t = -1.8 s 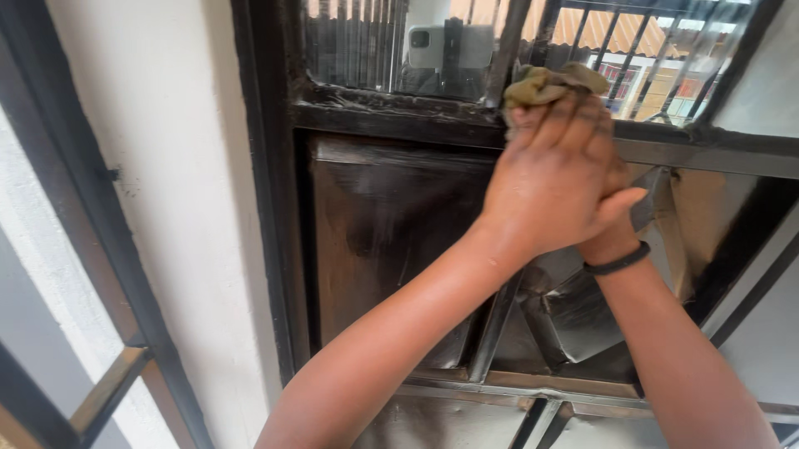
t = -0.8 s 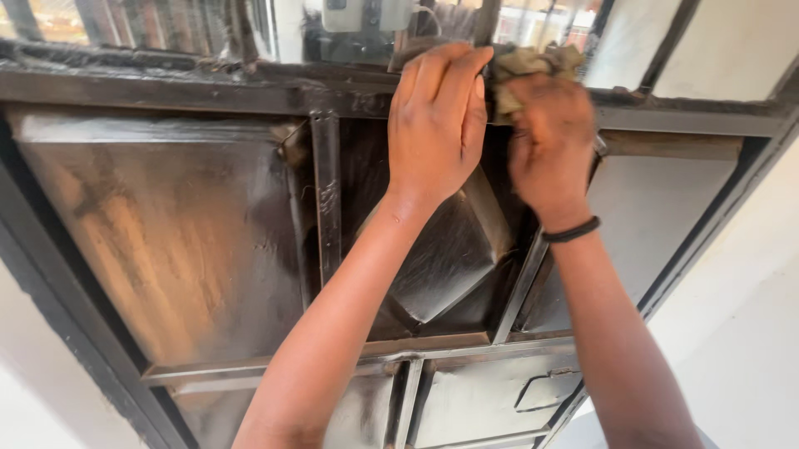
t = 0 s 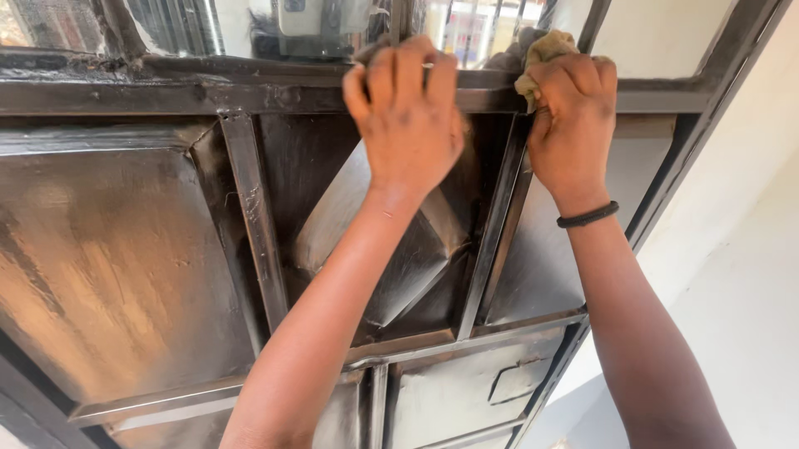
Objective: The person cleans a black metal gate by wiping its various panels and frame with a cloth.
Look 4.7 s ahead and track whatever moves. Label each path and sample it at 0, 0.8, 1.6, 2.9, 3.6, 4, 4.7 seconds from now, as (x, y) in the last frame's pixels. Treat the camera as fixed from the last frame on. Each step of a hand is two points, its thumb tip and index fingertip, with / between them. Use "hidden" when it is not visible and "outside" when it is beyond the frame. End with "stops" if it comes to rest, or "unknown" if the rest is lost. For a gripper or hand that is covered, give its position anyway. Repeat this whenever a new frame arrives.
olive green cleaning cloth: (553, 62) (664, 69) (692, 15) hidden hidden (319, 290) (344, 130)
left hand: (437, 94)/(443, 59) (511, 133)/(507, 67) (503, 125)/(516, 71) unknown
right hand: (562, 104)/(538, 83) (644, 78)/(643, 72) (714, 19)/(724, 4) unknown

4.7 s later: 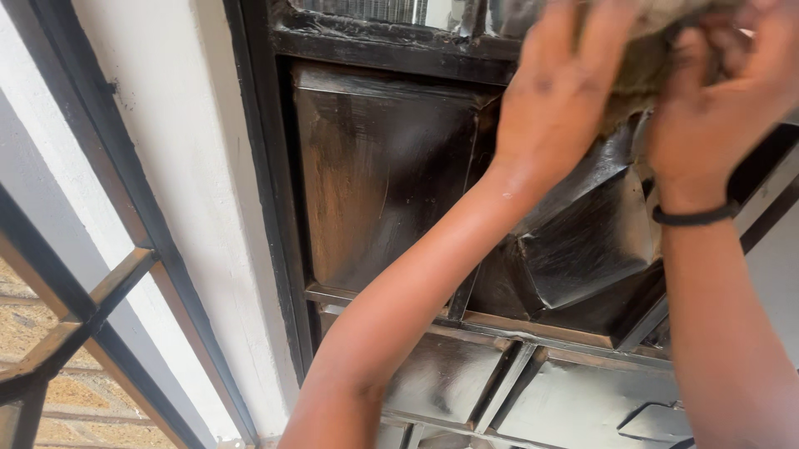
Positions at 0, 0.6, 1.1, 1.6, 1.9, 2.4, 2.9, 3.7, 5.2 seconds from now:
olive green cleaning cloth: (652, 52) (470, 3) (502, 27) (532, 51) (550, 64) (513, 306) (505, 339) (344, 93) (442, 256)
left hand: (587, 64)/(611, 4) (455, 92)/(429, 37) outside (481, 23)/(485, 13) (498, 124)/(505, 80) (495, 290)/(497, 275) (454, 285)/(466, 284) (407, 197)/(380, 162) (364, 202)/(368, 170)
right hand: (675, 61)/(704, 16) (454, 70)/(422, 3) outside (520, 18)/(518, 17) (519, 99)/(516, 58) (526, 297)/(521, 269) (529, 295)/(507, 272) (300, 137)/(309, 98) (416, 260)/(425, 249)

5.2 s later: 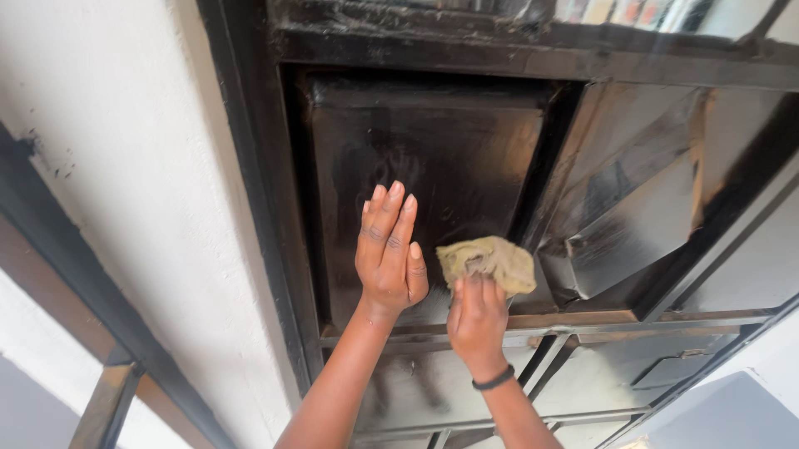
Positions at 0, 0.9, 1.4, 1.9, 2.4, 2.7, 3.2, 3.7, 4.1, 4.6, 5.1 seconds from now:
olive green cleaning cloth: (487, 264) (367, 225) (342, 250) (319, 119) (505, 227) (510, 204) (332, 90) (354, 104) (341, 100) (391, 97) (535, 155)
left hand: (412, 235)/(404, 194) (427, 277)/(351, 236) (385, 300)/(308, 275) (401, 197)/(298, 155) (538, 301)/(523, 249) (460, 280)/(431, 231) (449, 255)/(436, 216) (445, 255)/(434, 221) (450, 253)/(431, 227) (441, 251)/(430, 215) (434, 256)/(424, 221)
right hand: (457, 276)/(463, 261) (337, 251)/(313, 226) (363, 304)/(335, 280) (351, 196)/(318, 173) (522, 275)/(491, 232) (486, 241)/(508, 208) (272, 163)/(278, 98) (302, 154)/(305, 108) (329, 159)/(306, 132) (374, 143)/(370, 110) (518, 186)/(545, 145)

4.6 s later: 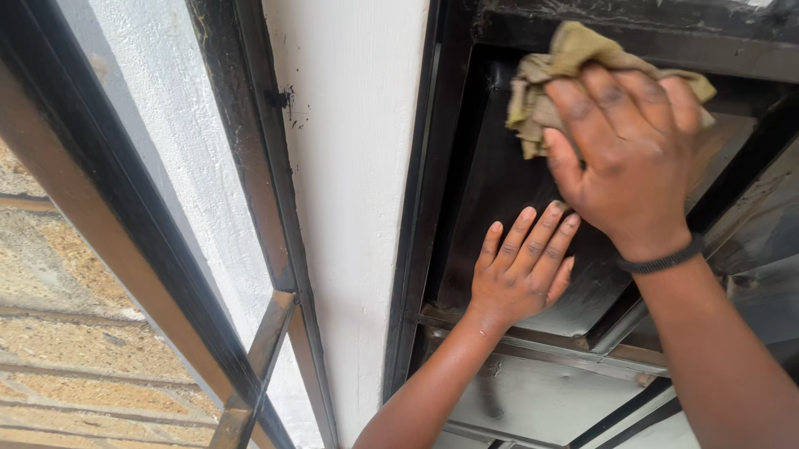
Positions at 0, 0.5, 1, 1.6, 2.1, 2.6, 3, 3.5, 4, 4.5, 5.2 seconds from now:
olive green cleaning cloth: (597, 85) (735, 180) (589, 343) (583, 286) (595, 195) (471, 312) (577, 180) (594, 307) (583, 187) (605, 79) (798, 136)
left hand: (568, 254)/(571, 216) (560, 258)/(563, 219) (559, 266)/(567, 234) (477, 300)/(478, 270) (645, 329)/(663, 265) (527, 360)/(486, 305) (649, 280)/(640, 197) (635, 389)/(643, 331) (560, 287)/(524, 224) (573, 251)/(539, 182) (569, 253)/(534, 180)
right hand: (557, 127)/(568, 94) (699, 208)/(754, 171) (571, 362)/(596, 339) (536, 301)/(553, 277) (541, 247)/(560, 216) (474, 335)/(467, 301) (471, 356)/(479, 321) (529, 362)/(540, 322) (540, 236)/(540, 208) (569, 120)/(586, 67) (783, 198)/(794, 162)

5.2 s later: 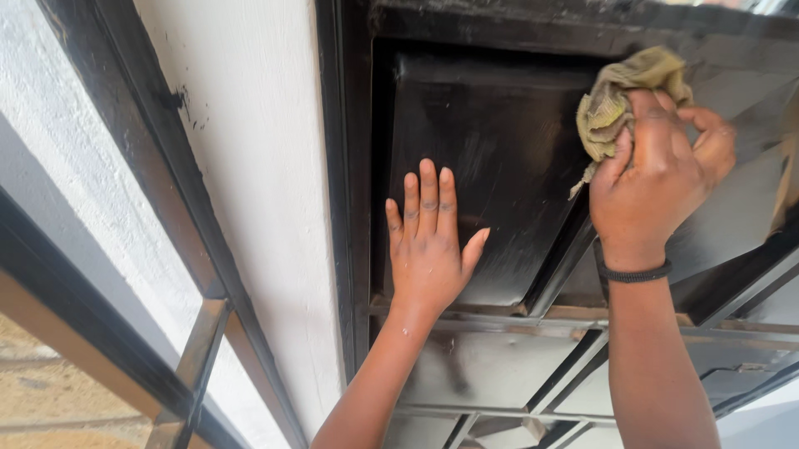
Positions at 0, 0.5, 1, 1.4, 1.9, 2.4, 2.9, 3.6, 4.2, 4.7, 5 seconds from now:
olive green cleaning cloth: (627, 102) (558, 320) outside (614, 225) (639, 165) (643, 79) (532, 297) (535, 306) (582, 374) (605, 356) (643, 339)
left hand: (485, 231)/(440, 173) (528, 255)/(505, 203) (607, 211)/(617, 160) (583, 199)/(608, 156) (599, 205)/(599, 158) (578, 211)/(555, 159) (588, 206)/(571, 154) (545, 367)/(540, 336) (571, 344)/(564, 334) (614, 348)/(593, 320) (636, 347)/(618, 316)
right hand: (628, 153)/(629, 123) (567, 305)/(557, 297) (744, 218)/(787, 175) (579, 261)/(585, 244) (613, 212)/(622, 174) (593, 115)/(629, 66) (529, 321)/(525, 296) (543, 322)/(535, 312) (603, 352)/(579, 342) (638, 368)/(636, 340) (646, 341)/(660, 322)

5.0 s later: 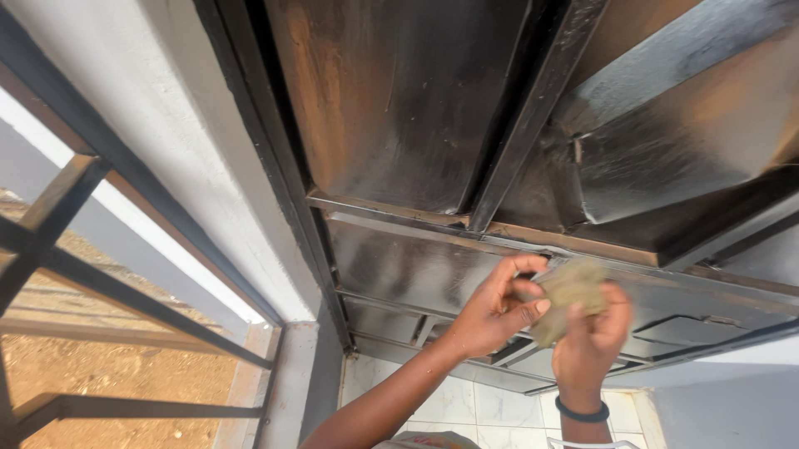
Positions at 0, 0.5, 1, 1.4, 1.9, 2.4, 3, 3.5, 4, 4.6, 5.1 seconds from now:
olive green cleaning cloth: (568, 299) (662, 75) (720, 38) outside (729, 181) (796, 41) outside (602, 246) (627, 238) (699, 192) (706, 189)
left hand: (546, 307)/(543, 269) (581, 206)/(582, 145) (585, 222)/(583, 170) (581, 216)/(581, 158) (581, 224)/(591, 142) (593, 220)/(595, 129) (592, 215)/(587, 132) (592, 214)/(584, 131) (593, 216)/(582, 131) (588, 212)/(572, 130) (585, 218)/(574, 133)
right hand: (577, 302)/(603, 285) (601, 130)/(610, 77) (654, 77)/outside outside (707, 217)/(749, 170) (710, 89)/outside (779, 131)/outside (564, 263)/(591, 240) (581, 257)/(624, 235) (684, 220)/(742, 177) (691, 220)/(738, 181)

